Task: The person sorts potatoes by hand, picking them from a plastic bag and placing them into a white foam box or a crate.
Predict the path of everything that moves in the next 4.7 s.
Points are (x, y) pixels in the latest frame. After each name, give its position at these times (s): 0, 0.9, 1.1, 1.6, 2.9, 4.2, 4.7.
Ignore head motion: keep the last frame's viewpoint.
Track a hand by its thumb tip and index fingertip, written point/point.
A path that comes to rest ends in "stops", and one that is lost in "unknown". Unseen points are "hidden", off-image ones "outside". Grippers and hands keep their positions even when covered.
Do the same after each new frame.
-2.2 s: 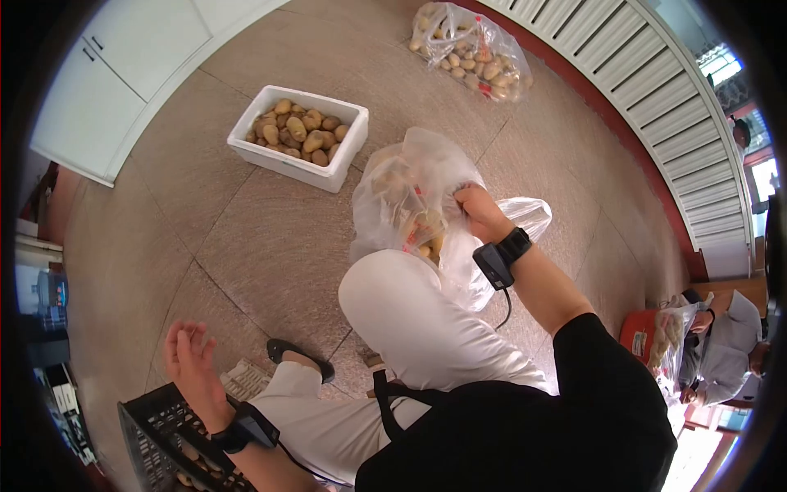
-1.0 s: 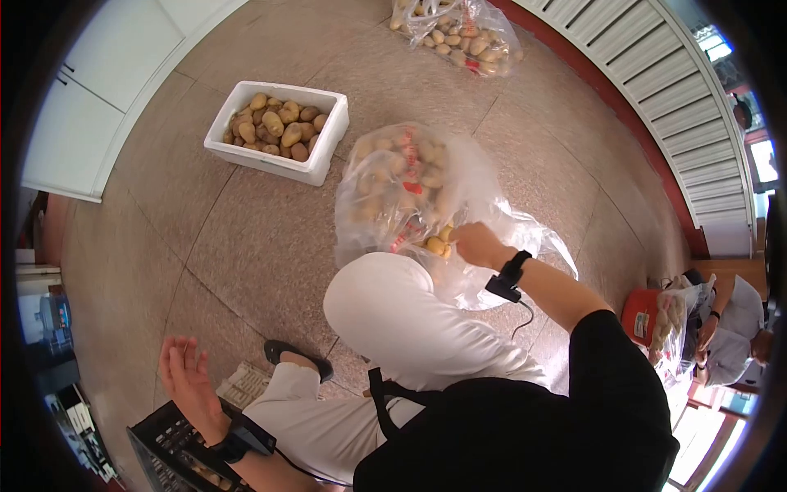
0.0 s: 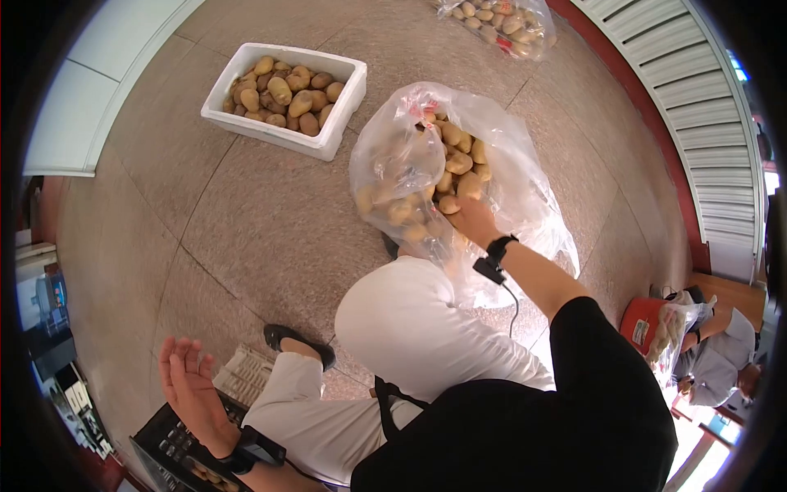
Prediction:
oblong yellow potato: hidden hidden hidden (404, 211) (495, 203) (182, 393) (192, 402)
oval yellow potato: hidden hidden hidden hidden (523, 239) (235, 409) (209, 359)
left hand: (172, 356)/(170, 338) (178, 355)/(177, 337) (174, 361)/(173, 342) (177, 353)/(175, 334) (181, 377)/(178, 358) (190, 401)/(186, 372) (184, 414)/(188, 375)
right hand: (456, 210)/(458, 206) (393, 247)/(385, 240) (423, 219)/(426, 209) (405, 206)/(408, 199) (502, 222)/(503, 197) (182, 392)/(196, 393) (166, 324)/(186, 329)

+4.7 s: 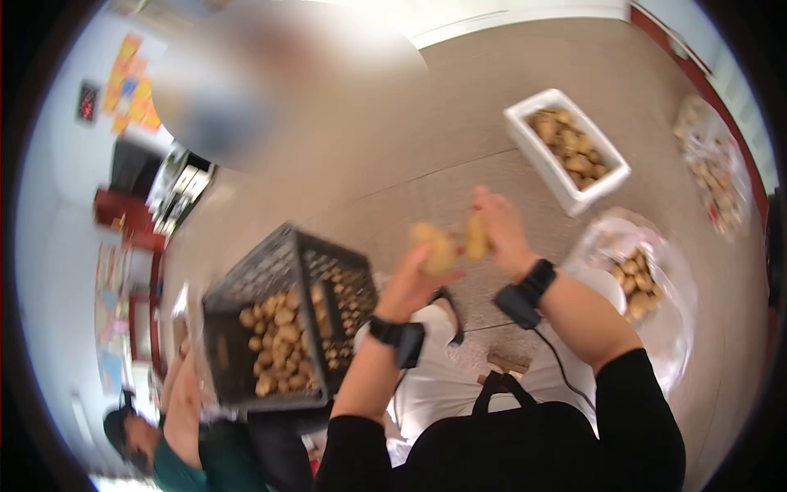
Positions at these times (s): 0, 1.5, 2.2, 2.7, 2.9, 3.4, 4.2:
clear plastic bag of potatoes: (637, 285) (637, 285) (637, 285) (637, 285) (637, 285) (636, 309) (631, 306)
oblong yellow potato: (432, 245) (257, 332) hidden hidden hidden hidden hidden
left hand: (423, 242)/(444, 231) (242, 330)/(254, 331) (227, 316)/(241, 316) (202, 289)/(209, 281) (185, 299)/(189, 275) (417, 230)/(418, 221) (446, 215)/(449, 213)
right hand: (483, 192)/(477, 209) (494, 187)/(475, 207) (487, 191)/(472, 210) (707, 221)/(676, 217) (708, 293)/(692, 291) (623, 333)/(623, 335) (602, 330)/(606, 331)

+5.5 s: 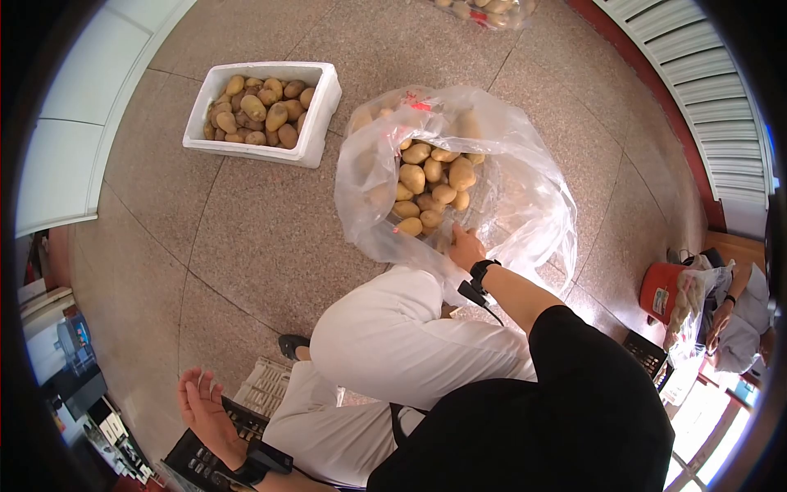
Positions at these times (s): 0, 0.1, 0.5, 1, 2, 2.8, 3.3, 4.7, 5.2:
pair of yellow potatoes: hidden hidden hidden hidden (457, 253) (419, 182) (455, 200) (399, 332) (439, 442)
left hand: (188, 384)/(188, 371) (188, 384)/(188, 371) (188, 382)/(189, 370) (189, 378)/(191, 366) (192, 374)/(195, 362) (190, 381)/(192, 370) (193, 408)/(194, 393) (215, 427)/(216, 413) (366, 485)/(365, 446)
right hand: (451, 244)/(452, 227) (448, 245)/(453, 231) (441, 250)/(455, 249) (438, 258)/(456, 250) (443, 260)/(462, 245) (413, 184)/(423, 172) (455, 174)/(446, 188) (382, 335)/(359, 314) (439, 461)/(427, 431)

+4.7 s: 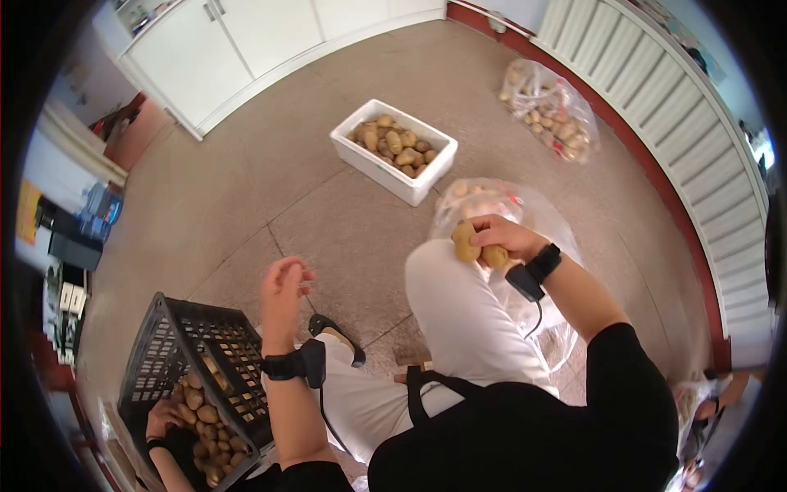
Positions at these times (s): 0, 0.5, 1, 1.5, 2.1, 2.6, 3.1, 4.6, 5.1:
pair of yellow potatoes: (478, 247) (498, 281) (384, 362) (344, 260) (336, 277) (267, 310) (281, 281) hidden hidden
left hand: (293, 266)/(300, 261) (448, 285)/(456, 263) (355, 321)/(397, 336) (323, 241)/(347, 243) (309, 258)/(332, 260) (233, 298)/(262, 286) (250, 270)/(278, 265) (177, 421)/(169, 413) (168, 421)/(164, 417)
right hand: (473, 237)/(458, 234) (493, 303)/(491, 277) (364, 317)/(369, 299) (545, 342)/(552, 333) outside (188, 388)/(208, 374) (310, 241)/(311, 241) (163, 448)/(169, 445) (239, 415)/(224, 402)

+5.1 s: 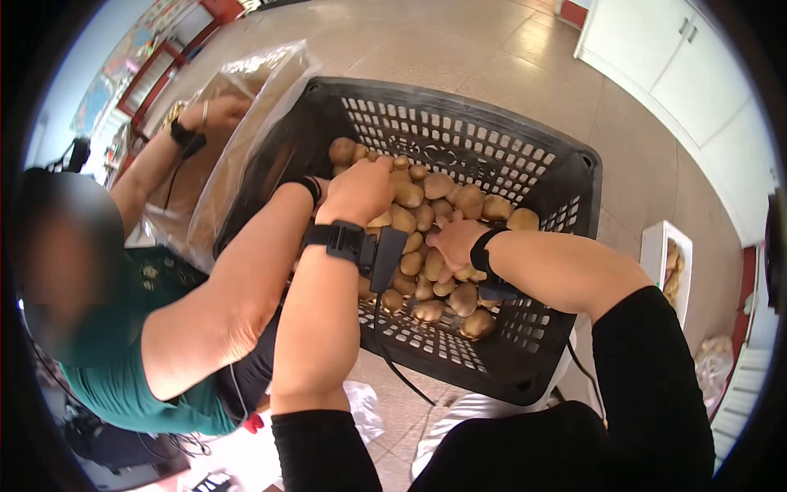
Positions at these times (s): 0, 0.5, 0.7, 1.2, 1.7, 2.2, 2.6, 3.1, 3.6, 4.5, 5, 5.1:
large tan potato: (435, 262) (446, 254) (433, 220) (458, 195) (458, 195) hidden hidden hidden hidden hidden hidden hidden
smooth tan potato: hidden hidden hidden hidden (432, 265) (393, 190) (406, 193) (406, 193) (406, 193) (406, 193) hidden hidden
oval golden potato: hidden hidden hidden hidden hidden hidden hidden hidden hidden (468, 267) (420, 179) (419, 173)
left hand: (386, 182)/(382, 170) (395, 194)/(391, 178) (398, 203)/(398, 178) (377, 183)/(371, 159) (370, 182)/(366, 165) (370, 179)/(367, 167) (372, 182)/(367, 171) (379, 186)/(374, 168) (382, 184)/(379, 171) (382, 187)/(383, 172) (423, 208)/(418, 138) (426, 203)/(421, 136)
right hand: (448, 280)/(439, 245) (449, 271)/(453, 243) (426, 242)/(447, 222) (413, 168)/(413, 161) (450, 264)/(435, 249) (404, 205)/(407, 187) (464, 269)/(458, 263) (469, 278)/(449, 273) (482, 282)/(472, 275) (486, 273)/(471, 268) (410, 159)/(406, 156) (410, 153)/(401, 154)

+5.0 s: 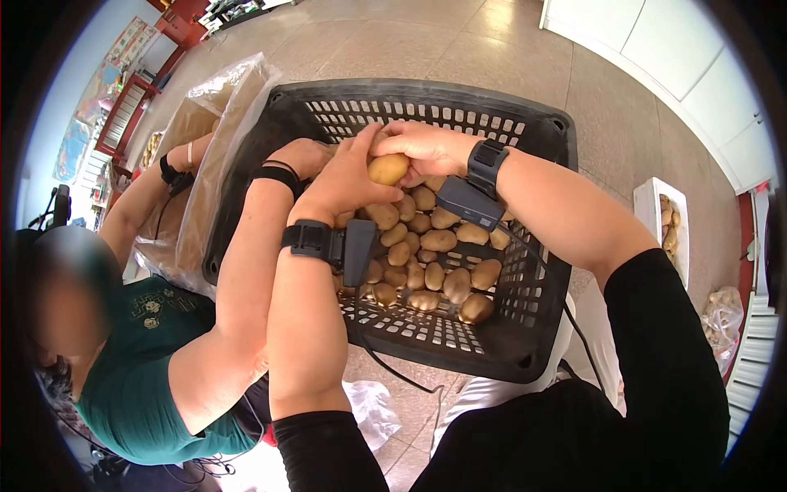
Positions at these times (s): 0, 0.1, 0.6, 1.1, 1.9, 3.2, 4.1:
oval golden potato: (389, 169) (386, 163) (372, 149) (366, 220) hidden hidden hidden
left hand: (395, 197)/(381, 128) (397, 191)/(383, 126) (391, 164)/(380, 147) (376, 221)/(361, 208) (374, 176)/(367, 156) (451, 234)/(431, 213) (304, 121)/(292, 127)
right hand: (374, 150)/(372, 148) (374, 145)/(367, 147) (373, 113)/(375, 115) (432, 99)/(457, 98) (451, 108)/(459, 100) (444, 105)/(463, 103) (441, 105)/(463, 104)

